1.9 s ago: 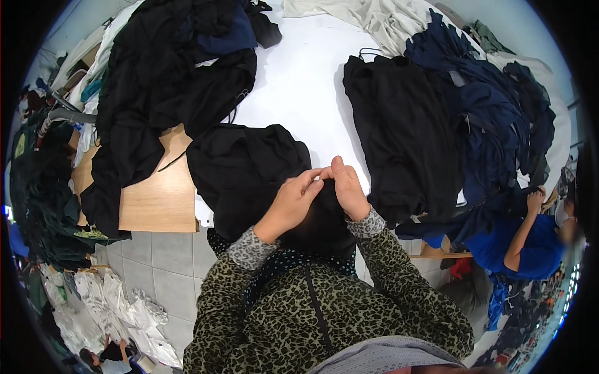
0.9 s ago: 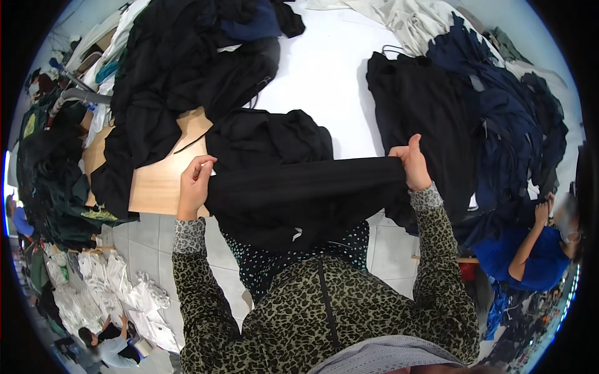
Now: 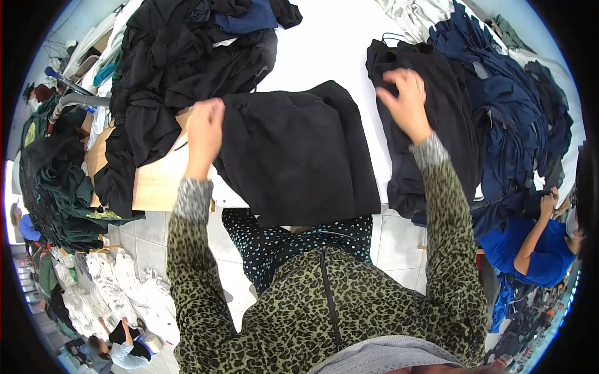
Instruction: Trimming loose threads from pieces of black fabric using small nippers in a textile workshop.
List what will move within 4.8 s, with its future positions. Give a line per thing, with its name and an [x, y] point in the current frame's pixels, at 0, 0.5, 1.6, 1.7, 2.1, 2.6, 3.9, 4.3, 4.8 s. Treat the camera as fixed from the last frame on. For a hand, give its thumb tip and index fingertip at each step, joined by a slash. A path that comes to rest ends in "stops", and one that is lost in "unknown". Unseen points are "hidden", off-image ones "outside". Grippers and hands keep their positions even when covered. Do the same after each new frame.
small metal thread nippers: hidden [242, 204] [231, 214] [228, 214] [198, 206] [304, 216] hidden [274, 201] [293, 192]
left hand: [226, 109]/[222, 106] [260, 208]/[244, 194] [245, 209]/[244, 208] [242, 209]/[240, 208] [215, 197]/[212, 191] [303, 214]/[301, 204] [231, 152]/[225, 148] [283, 204]/[269, 177] [278, 193]/[277, 184]
right hand: [380, 94]/[387, 81] [376, 186]/[381, 184] [315, 219]/[315, 216] [310, 226]/[310, 220] [254, 249]/[253, 244] [354, 210]/[356, 200] [377, 174]/[381, 177] [355, 181]/[350, 181] [352, 193]/[346, 177]

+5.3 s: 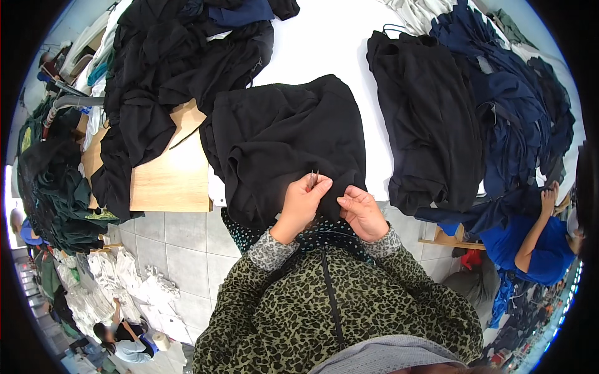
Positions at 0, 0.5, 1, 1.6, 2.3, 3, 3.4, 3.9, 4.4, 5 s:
black shorts with white logo: [292, 151] [292, 152] [292, 150] [290, 150] [292, 154] [294, 154] [296, 158] [301, 148] [289, 150] [312, 150]
small metal thread nippers: [314, 180] [313, 183] [304, 184] [222, 186] [238, 190] [278, 189] [250, 164] [219, 136] hidden hidden
left hand: [329, 182]/[329, 183] [330, 183]/[331, 184] [325, 188]/[322, 183] [240, 177]/[239, 174] [254, 180]/[254, 183] [294, 184]/[298, 183] [297, 230]/[298, 229] [237, 131]/[230, 122] [229, 182]/[210, 173] [264, 201]/[267, 184]
right hand: [342, 197]/[342, 195] [349, 187]/[353, 168] [344, 191]/[345, 171] [353, 186]/[355, 179] [363, 170]/[354, 164] [376, 177]/[359, 170] [375, 186]/[364, 167] [357, 111]/[367, 103] [374, 153]/[374, 141] [388, 160]/[379, 145]

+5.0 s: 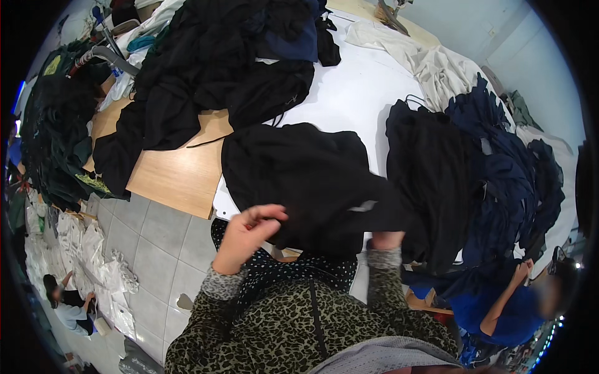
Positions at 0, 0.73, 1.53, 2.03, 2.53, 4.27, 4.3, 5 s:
black shorts with white logo: [318, 192] [337, 195] [502, 202] [433, 187] stops
black shorts with white logo: [241, 159] [241, 159] [241, 159] [241, 159] [241, 159] [346, 148] [342, 157] [304, 177]
small metal thread nippers: hidden hidden hidden [224, 174] [229, 175] [124, 139] [130, 144] [295, 198]
left hand: [273, 224]/[278, 209] [237, 170]/[236, 166] [242, 172]/[241, 168] [234, 173]/[233, 171] [238, 173]/[237, 170] [151, 124]/[148, 111] [157, 137]/[154, 124] [295, 202]/[295, 190]
right hand: [383, 215]/[379, 200] [321, 172]/[341, 157] [530, 202]/[543, 204] [349, 247]/[345, 210] [432, 359]/outside [444, 196]/[450, 183] [423, 217]/[429, 204] [349, 230]/[356, 223]

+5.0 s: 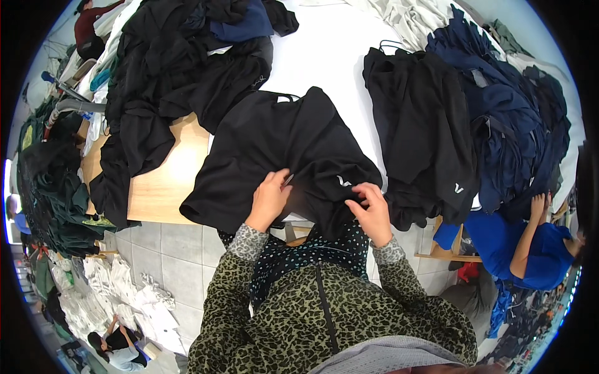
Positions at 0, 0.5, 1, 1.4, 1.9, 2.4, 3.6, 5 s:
black shorts with white logo: [285, 159] [271, 171] [278, 168] [293, 167] [283, 167] [284, 169] [285, 169] [300, 151]
small metal thread nippers: [287, 180] [231, 180] [241, 178] [252, 164] [307, 192] [297, 204] [338, 218] [234, 200]
left hand: [289, 185]/[286, 172] [239, 177]/[239, 173] [245, 174]/[245, 170] [255, 163]/[253, 160] [318, 195]/[310, 187] [312, 204]/[307, 194] [343, 230]/[334, 211] [246, 196]/[242, 202]
right hand: [351, 200]/[356, 191] [337, 188]/[333, 182] [317, 126]/[313, 111] [373, 155]/[365, 141] [309, 231]/[309, 199] [366, 148]/[361, 149] [350, 177]/[354, 155] [343, 103]/[336, 96]

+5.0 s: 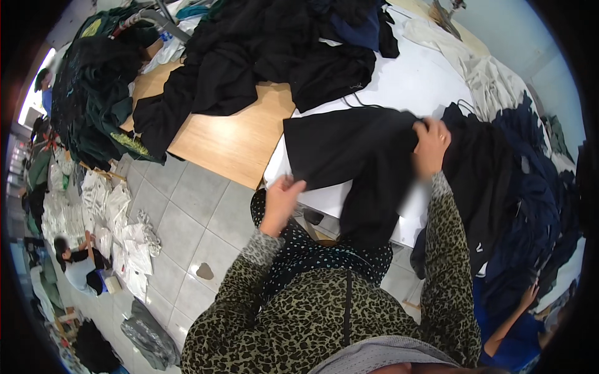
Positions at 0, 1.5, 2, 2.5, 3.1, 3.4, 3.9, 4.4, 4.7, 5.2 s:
black shorts with white logo: [370, 161] [384, 155] [384, 159] [383, 159] [384, 157] [383, 156] [383, 156] [384, 155] [384, 156] [389, 152]
small metal thread nippers: [288, 180] [327, 198] [293, 204] [303, 209] [299, 181] [299, 176] [302, 176] [306, 178] [311, 179] [335, 166]
left hand: [302, 181]/[295, 185] [320, 194]/[328, 184] [288, 193]/[296, 189] [301, 199]/[309, 195] [313, 186]/[311, 188] [313, 177]/[311, 182] [316, 180]/[313, 184] [321, 183]/[318, 185] [327, 185]/[324, 187] [351, 177]/[344, 176]
right hand: [419, 137]/[416, 129] [386, 224]/[399, 218] [395, 230]/[401, 226] [389, 230]/[394, 221] [391, 201]/[384, 202] [395, 199]/[390, 201] [404, 200]/[398, 202] [403, 203]/[397, 205] [395, 205]/[391, 208] [357, 208]/[360, 178]

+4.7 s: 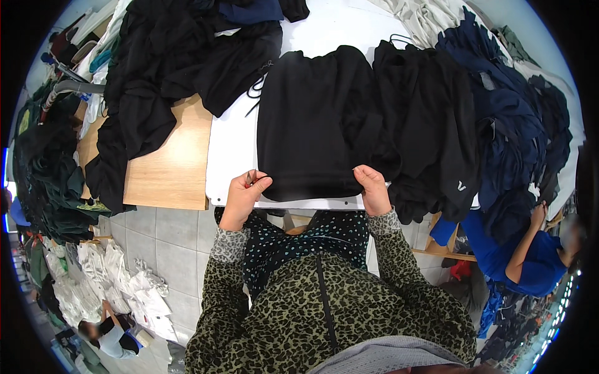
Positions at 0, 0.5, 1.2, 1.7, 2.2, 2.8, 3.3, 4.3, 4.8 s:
small metal thread nippers: [253, 179] [268, 158] hidden hidden hidden [282, 167] [292, 168] [314, 170] [305, 168]
left hand: [270, 178]/[268, 180] [288, 163]/[282, 164] [293, 156]/[292, 152] [315, 178]/[311, 166] [310, 176]/[309, 167] [298, 166]/[300, 170] [307, 173]/[305, 173] [314, 169]/[312, 165] [307, 180]/[300, 163]
right hand: [352, 171]/[348, 175] [307, 192]/[301, 159] [328, 170]/[323, 156] [322, 175]/[325, 154] [319, 177]/[319, 156] [317, 179]/[316, 159] [318, 182]/[317, 162] [316, 172]/[313, 159] [329, 160]/[324, 161]

